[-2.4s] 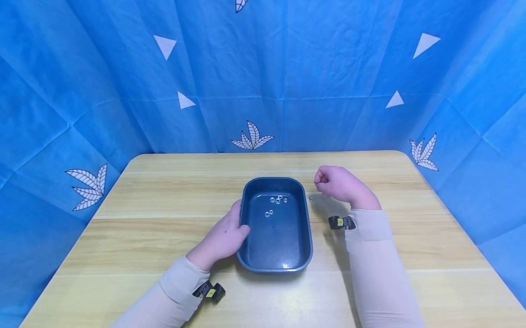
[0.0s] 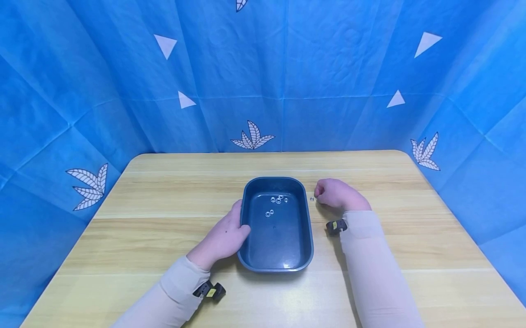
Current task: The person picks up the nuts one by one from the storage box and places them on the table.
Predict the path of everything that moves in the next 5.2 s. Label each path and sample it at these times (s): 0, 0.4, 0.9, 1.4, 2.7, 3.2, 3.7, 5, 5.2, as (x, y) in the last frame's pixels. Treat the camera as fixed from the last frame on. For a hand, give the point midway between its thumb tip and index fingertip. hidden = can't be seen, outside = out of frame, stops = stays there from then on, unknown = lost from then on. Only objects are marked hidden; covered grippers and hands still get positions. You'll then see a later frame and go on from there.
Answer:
right hand: (316, 199) (316, 199) (314, 195) (314, 191) (303, 183) (292, 183) (278, 188) (265, 207) (267, 209)

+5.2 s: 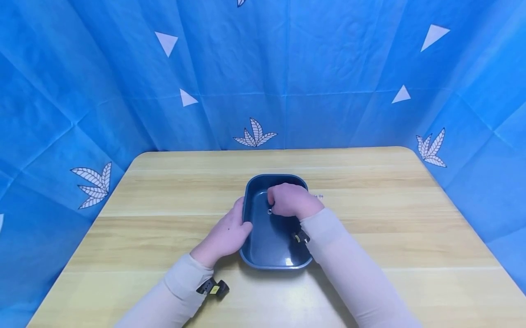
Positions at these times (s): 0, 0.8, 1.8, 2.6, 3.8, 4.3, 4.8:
right hand: (269, 207) (273, 209) (271, 206) (268, 198) (274, 194) (286, 187) (301, 182)

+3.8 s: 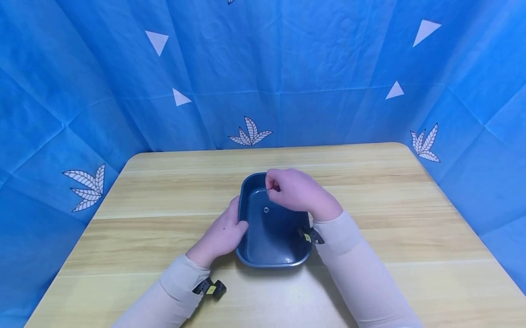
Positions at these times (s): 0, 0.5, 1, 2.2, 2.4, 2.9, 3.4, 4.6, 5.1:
right hand: (268, 192) (281, 185) (295, 180) (323, 183) (324, 188) (323, 192) (321, 193) (315, 185) (306, 182)

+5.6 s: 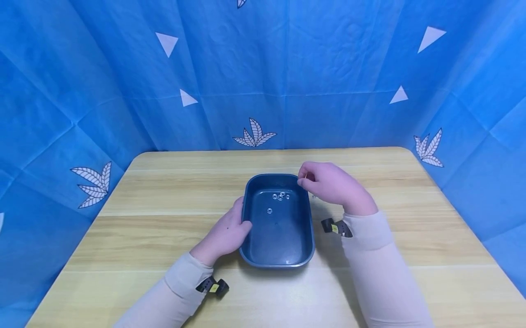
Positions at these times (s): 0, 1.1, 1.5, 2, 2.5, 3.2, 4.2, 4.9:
right hand: (297, 183) (259, 200) (260, 203) (264, 208) (264, 210) (266, 212) (268, 214) (269, 209)

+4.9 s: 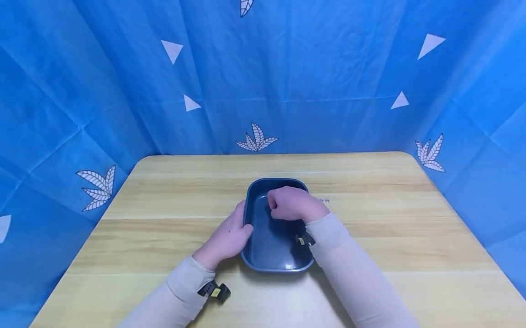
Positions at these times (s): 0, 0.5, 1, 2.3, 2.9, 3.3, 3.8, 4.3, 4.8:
right hand: (271, 212) (269, 209) (270, 207) (290, 197) (313, 189) (323, 185) (330, 185) (331, 187) (333, 192)

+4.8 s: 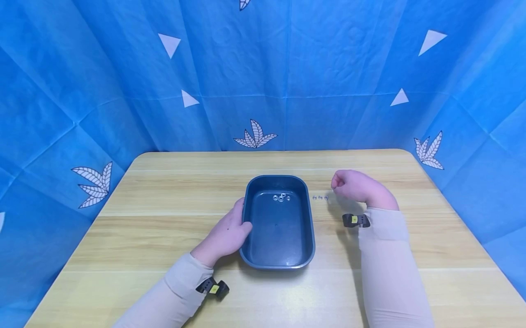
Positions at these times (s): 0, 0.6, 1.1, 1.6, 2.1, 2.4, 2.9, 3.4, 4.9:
right hand: (332, 189) (333, 193) (333, 198) (332, 199) (331, 199) (330, 198) (329, 195) (328, 191) (307, 184)

